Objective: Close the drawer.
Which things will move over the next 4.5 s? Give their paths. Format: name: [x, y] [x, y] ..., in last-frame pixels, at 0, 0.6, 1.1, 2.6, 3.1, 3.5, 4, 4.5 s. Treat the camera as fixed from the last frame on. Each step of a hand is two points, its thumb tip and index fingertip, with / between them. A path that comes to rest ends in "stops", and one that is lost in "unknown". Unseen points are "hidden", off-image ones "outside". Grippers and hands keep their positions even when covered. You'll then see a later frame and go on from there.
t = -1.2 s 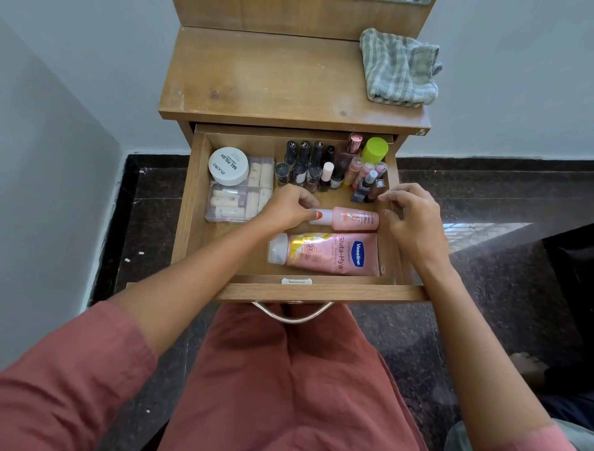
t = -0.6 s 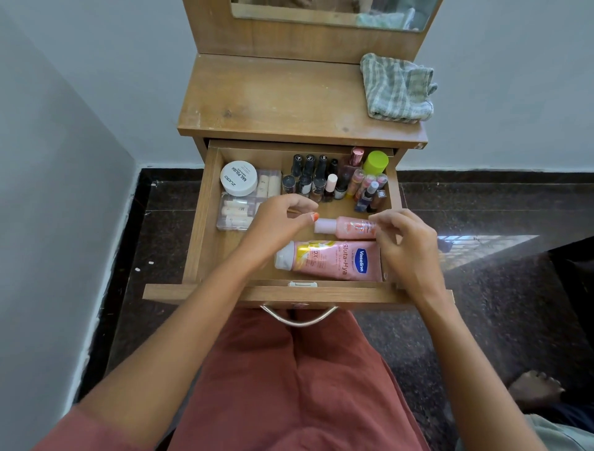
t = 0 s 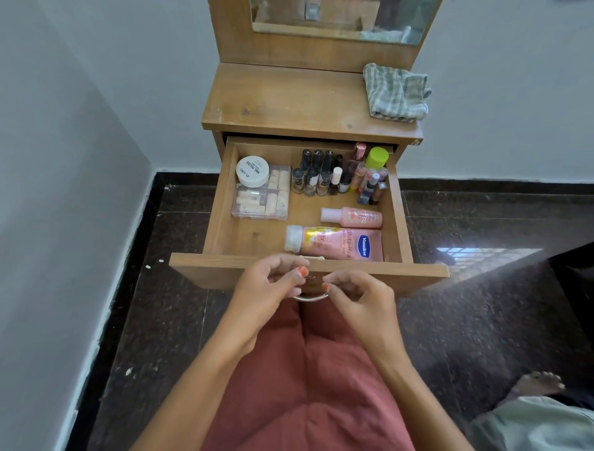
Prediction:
wooden drawer with metal handle: [311, 274] [309, 276] [308, 275] [310, 218] [310, 197] [310, 180] [310, 167] [310, 157]
left hand: [305, 267]/[313, 263] [283, 287]/[286, 292] [284, 285]/[289, 290] [289, 231]/[289, 233] [291, 210]/[292, 210] [292, 193]/[291, 193] [292, 179]/[291, 180] [292, 169]/[291, 169]
right hand: [325, 286]/[323, 282] [329, 289]/[326, 295] [324, 288]/[322, 286] [323, 234]/[323, 235] [324, 211]/[326, 213] [324, 194]/[327, 197] [322, 181]/[325, 183] [322, 171]/[327, 173]

